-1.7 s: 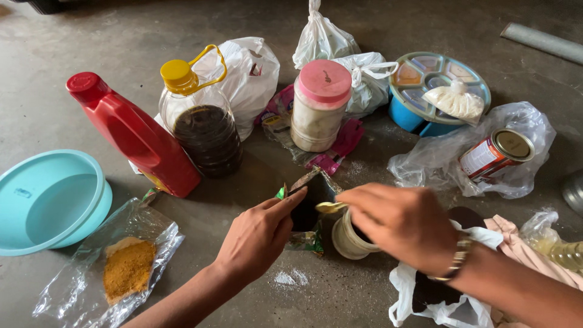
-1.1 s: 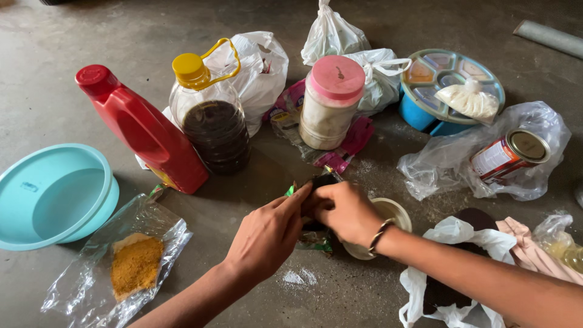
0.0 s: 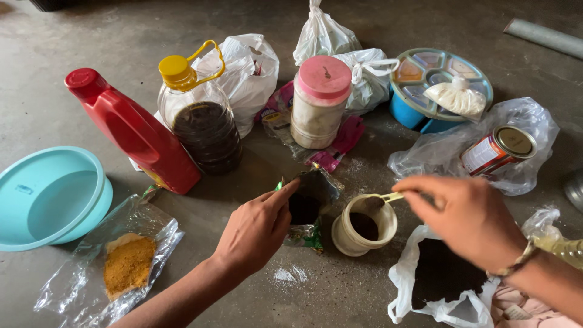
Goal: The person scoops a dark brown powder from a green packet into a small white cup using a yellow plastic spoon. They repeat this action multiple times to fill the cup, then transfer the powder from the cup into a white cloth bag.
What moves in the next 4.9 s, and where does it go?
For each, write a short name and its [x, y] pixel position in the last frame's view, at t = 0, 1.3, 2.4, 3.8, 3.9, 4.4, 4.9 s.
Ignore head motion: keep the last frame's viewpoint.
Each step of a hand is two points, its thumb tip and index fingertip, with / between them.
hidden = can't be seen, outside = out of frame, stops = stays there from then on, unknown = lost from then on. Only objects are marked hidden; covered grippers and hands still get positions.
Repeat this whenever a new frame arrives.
yellow plastic spoon: [388, 198] [303, 214] [376, 203] [301, 211] [308, 207] [368, 195] [372, 202]
right hand: [411, 200]/[407, 189] [315, 209]/[305, 206] [405, 210]/[393, 199] [313, 202]/[306, 201] [323, 198]/[317, 198] [395, 189]/[388, 190] [405, 215]/[386, 199]

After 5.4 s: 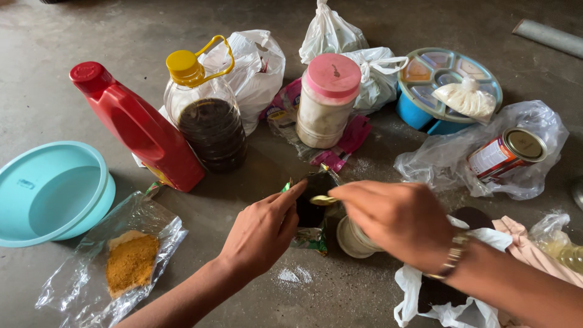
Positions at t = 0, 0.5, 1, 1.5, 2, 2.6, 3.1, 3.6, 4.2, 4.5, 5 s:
green foil packet: [311, 212] [308, 224] [312, 215] [315, 211] [314, 211] [308, 217] [309, 221] [311, 217] [313, 212] [312, 213] [306, 218]
yellow plastic spoon: [325, 200] [325, 204] [325, 207] [388, 198] [378, 212] [307, 201] [309, 218] [339, 201] [386, 210] [369, 199] [337, 209]
right hand: [347, 206]/[339, 193] [312, 204]/[303, 199] [345, 198]/[337, 197] [416, 196]/[407, 192] [416, 229]/[395, 212] [323, 200]/[316, 192] [321, 210]/[311, 209] [365, 195]/[355, 193] [410, 215]/[404, 199] [393, 199]/[385, 187] [322, 208]/[318, 207]

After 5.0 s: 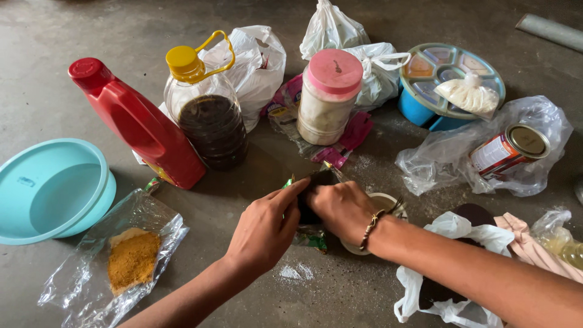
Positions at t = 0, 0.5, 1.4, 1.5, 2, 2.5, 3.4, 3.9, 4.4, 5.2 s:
yellow plastic spoon: [340, 206] [313, 215] [392, 205] [383, 206] [326, 201] [339, 199] [357, 197] [387, 205] [330, 203] [317, 210]
right hand: [324, 205]/[321, 204] [324, 209]/[317, 206] [412, 205]/[404, 195] [405, 214]/[399, 199] [345, 201]/[336, 190] [312, 211]/[306, 204] [384, 190]/[375, 190] [424, 218]/[405, 204] [349, 206]/[342, 193] [330, 201]/[323, 200]

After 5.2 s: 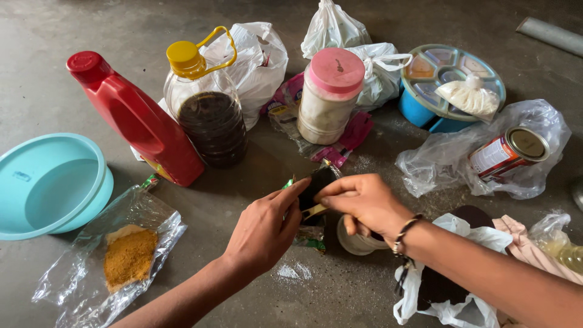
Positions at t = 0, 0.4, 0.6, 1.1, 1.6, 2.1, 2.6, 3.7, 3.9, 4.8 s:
yellow plastic spoon: [315, 210] [338, 198] [366, 191] [376, 212] [385, 215] [306, 207] [310, 217] [387, 212] [388, 201] [310, 214]
left hand: [297, 208]/[304, 178] [295, 212]/[304, 181] [296, 213]/[303, 180] [288, 200]/[300, 171] [303, 229]/[318, 195] [300, 221]/[306, 174] [299, 219]/[303, 170] [295, 207]/[303, 171] [294, 206]/[302, 171] [294, 209]/[298, 169]
right hand: [328, 202]/[321, 200] [364, 188]/[355, 189] [394, 184]/[384, 186] [403, 225]/[394, 207] [398, 216]/[392, 203] [316, 202]/[318, 202] [323, 210]/[315, 207] [424, 226]/[406, 206] [412, 212]/[405, 194] [323, 206]/[314, 204]

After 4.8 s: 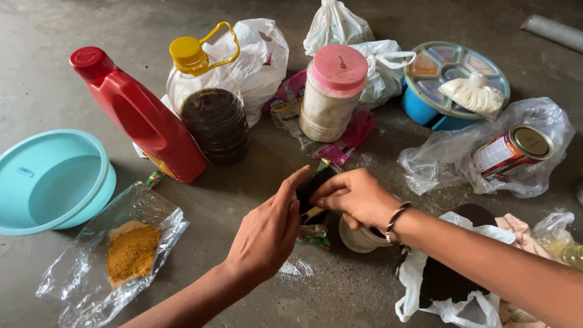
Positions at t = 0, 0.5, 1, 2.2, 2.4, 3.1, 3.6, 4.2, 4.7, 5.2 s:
yellow plastic spoon: [313, 211] [359, 191] [388, 199] [306, 213] [319, 204] [403, 192] [390, 196] [392, 208] [398, 198] [382, 213]
small white cup: [363, 234] [363, 234] [363, 234] [363, 234] [363, 234] [363, 234] [363, 234] [377, 222] [392, 220] [377, 231]
right hand: [327, 203]/[317, 201] [385, 180]/[377, 181] [409, 209]/[401, 192] [320, 207]/[309, 203] [336, 195]/[328, 194] [430, 187]/[420, 179] [409, 200]/[403, 186] [396, 204]/[396, 192] [414, 199]/[411, 185] [399, 209]/[387, 197]

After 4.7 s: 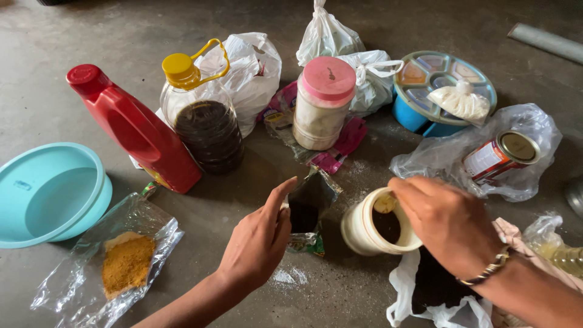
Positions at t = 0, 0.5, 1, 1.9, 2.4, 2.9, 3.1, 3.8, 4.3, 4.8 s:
green foil packet: [308, 211] [311, 212] [308, 213] [302, 145] [303, 138] stops
yellow plastic spoon: [386, 201] [373, 217] [381, 212] [390, 207] [421, 194] [476, 206] [473, 206] [435, 167] [508, 302] [508, 302]
small white cup: [379, 222] [367, 234] [371, 225] [372, 226] [372, 226] [372, 226] [373, 223] [393, 179] stops
left hand: [287, 217]/[289, 179] [288, 217]/[289, 179] [285, 219]/[287, 180] [282, 128]/[282, 110] [282, 165]/[277, 151] [347, 246]/[341, 231] [354, 240]/[345, 214] [345, 237]/[340, 239] [412, 259]/[382, 229] [446, 309]/[422, 271]
right hand: [401, 202]/[399, 188] [389, 212]/[377, 200] [390, 206]/[391, 198] [392, 201]/[396, 198] [431, 199]/[424, 198] [477, 197]/[473, 197] [458, 197]/[448, 196] [412, 167]/[419, 168] [475, 257]/[495, 270] [471, 240]/[493, 243]

